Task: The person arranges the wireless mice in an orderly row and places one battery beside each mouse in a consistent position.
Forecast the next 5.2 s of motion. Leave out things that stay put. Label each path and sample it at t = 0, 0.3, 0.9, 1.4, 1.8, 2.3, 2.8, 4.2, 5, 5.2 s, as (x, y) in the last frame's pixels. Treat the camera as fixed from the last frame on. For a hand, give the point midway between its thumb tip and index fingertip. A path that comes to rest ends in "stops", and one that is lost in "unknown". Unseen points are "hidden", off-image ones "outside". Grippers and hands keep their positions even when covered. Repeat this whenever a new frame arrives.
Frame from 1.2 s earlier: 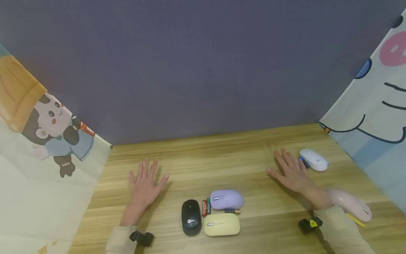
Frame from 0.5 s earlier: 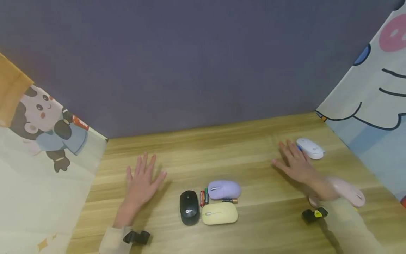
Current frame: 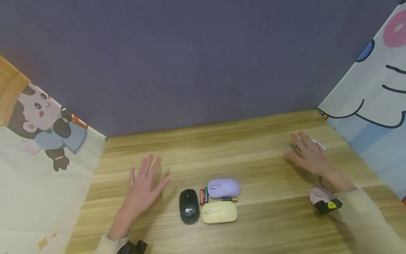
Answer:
white wireless mouse: (316, 145) (316, 145) (316, 145) (308, 132) (306, 125) (309, 135) (308, 135) (309, 138) (303, 131) (298, 128)
black wireless mouse: (189, 206) (189, 206) (189, 206) (189, 206) (199, 195) (196, 200) (196, 201) (193, 204) stops
left hand: (164, 169) (170, 176) (185, 191) (200, 197) (207, 196) (204, 204) (203, 204) (198, 206) stops
right hand: (293, 142) (299, 139) (311, 137) (310, 129) (308, 126) (312, 134) (312, 135) (316, 135) (311, 129) (306, 126)

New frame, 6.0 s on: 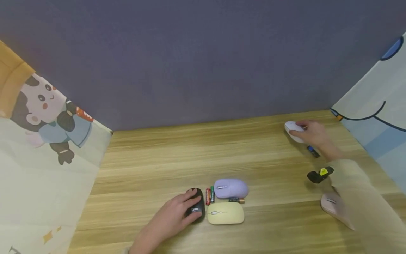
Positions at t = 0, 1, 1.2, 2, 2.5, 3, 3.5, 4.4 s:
white wireless mouse: (296, 131) (282, 133) (282, 132) (281, 132) (281, 132) (281, 132) (279, 127) (281, 128)
right hand: (297, 127) (285, 129) (285, 129) (283, 128) (283, 129) (283, 129) (281, 123) (289, 121)

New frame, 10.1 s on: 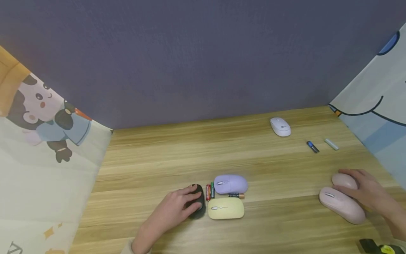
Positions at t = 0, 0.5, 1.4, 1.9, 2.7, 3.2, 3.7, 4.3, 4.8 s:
pink wireless mouse: (348, 185) (348, 184) (335, 169) (320, 162) (300, 151) (285, 146) (272, 140) (258, 136) (249, 134)
right hand: (344, 179) (343, 177) (330, 164) (314, 158) (294, 150) (281, 145) (268, 141) (256, 138) (246, 137)

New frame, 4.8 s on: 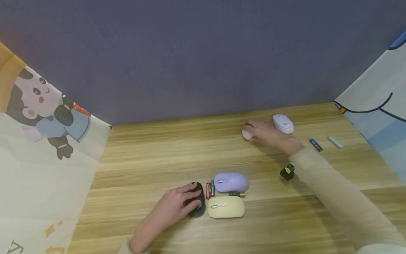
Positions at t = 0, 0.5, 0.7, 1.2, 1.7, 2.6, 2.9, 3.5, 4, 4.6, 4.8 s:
pink wireless mouse: (251, 132) (247, 129) (245, 130) (243, 130) (243, 130) (240, 130) (236, 130) (231, 130) stops
right hand: (248, 135) (244, 135) (242, 136) (244, 134) (242, 134) (241, 126) (237, 126) (232, 127) stops

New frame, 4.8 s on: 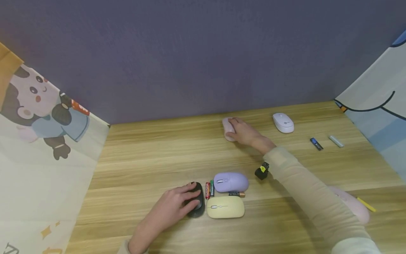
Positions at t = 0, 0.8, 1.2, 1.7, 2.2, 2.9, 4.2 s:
right hand: (230, 126) (238, 127) (247, 128) (262, 134) (285, 145) (317, 166) (322, 189)

